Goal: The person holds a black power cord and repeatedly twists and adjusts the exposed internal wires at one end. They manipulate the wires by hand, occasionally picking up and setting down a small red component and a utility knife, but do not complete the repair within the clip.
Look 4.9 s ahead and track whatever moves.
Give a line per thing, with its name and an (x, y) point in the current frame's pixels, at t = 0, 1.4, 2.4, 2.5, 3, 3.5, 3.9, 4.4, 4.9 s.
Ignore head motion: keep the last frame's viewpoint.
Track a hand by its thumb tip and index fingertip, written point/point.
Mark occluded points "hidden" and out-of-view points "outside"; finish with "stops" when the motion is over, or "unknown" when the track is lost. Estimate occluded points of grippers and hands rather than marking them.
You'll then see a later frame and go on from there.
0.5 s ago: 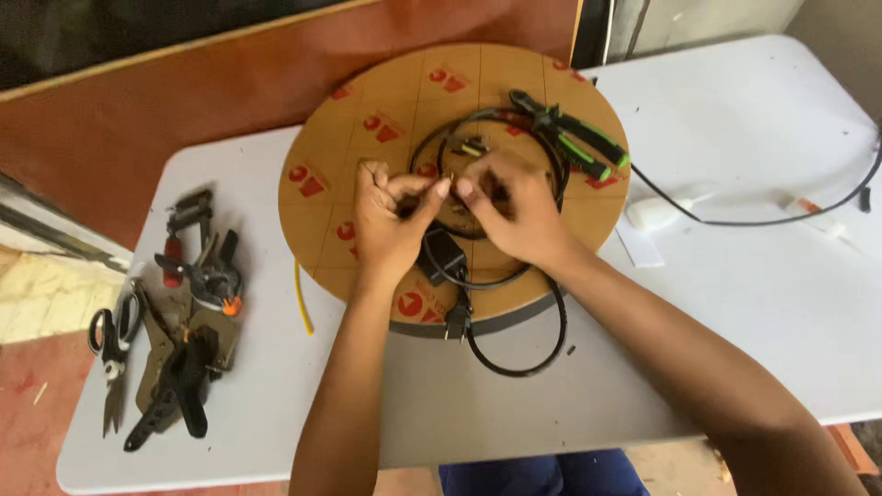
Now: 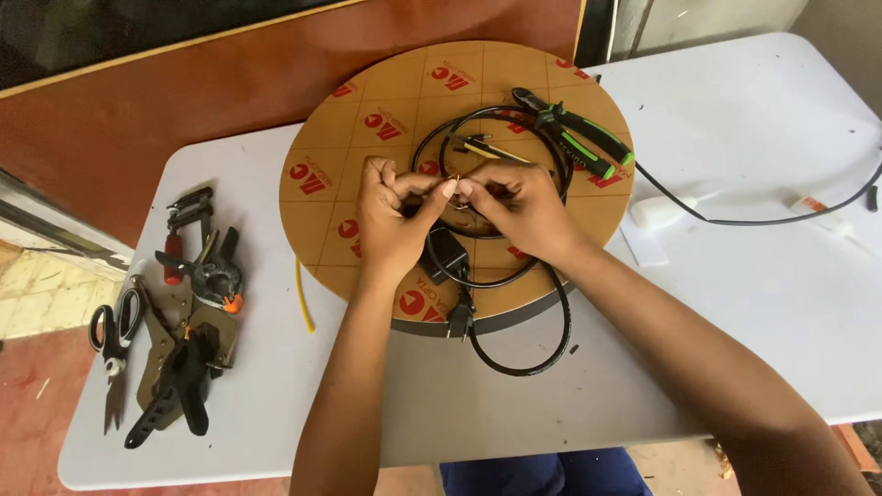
left hand: (445, 181)/(398, 176) (446, 183)/(413, 173) (448, 189)/(403, 174) (452, 193)/(409, 178) (445, 187)/(400, 173) (448, 188)/(400, 164) (450, 187)/(402, 159) (456, 193)/(412, 167) (445, 186)/(400, 165)
right hand: (460, 185)/(458, 199) (463, 181)/(462, 161) (464, 184)/(456, 189) (470, 182)/(463, 195) (464, 182)/(464, 174) (459, 190)/(462, 187) (455, 181)/(454, 183) (473, 175)/(472, 200) (476, 175)/(461, 171)

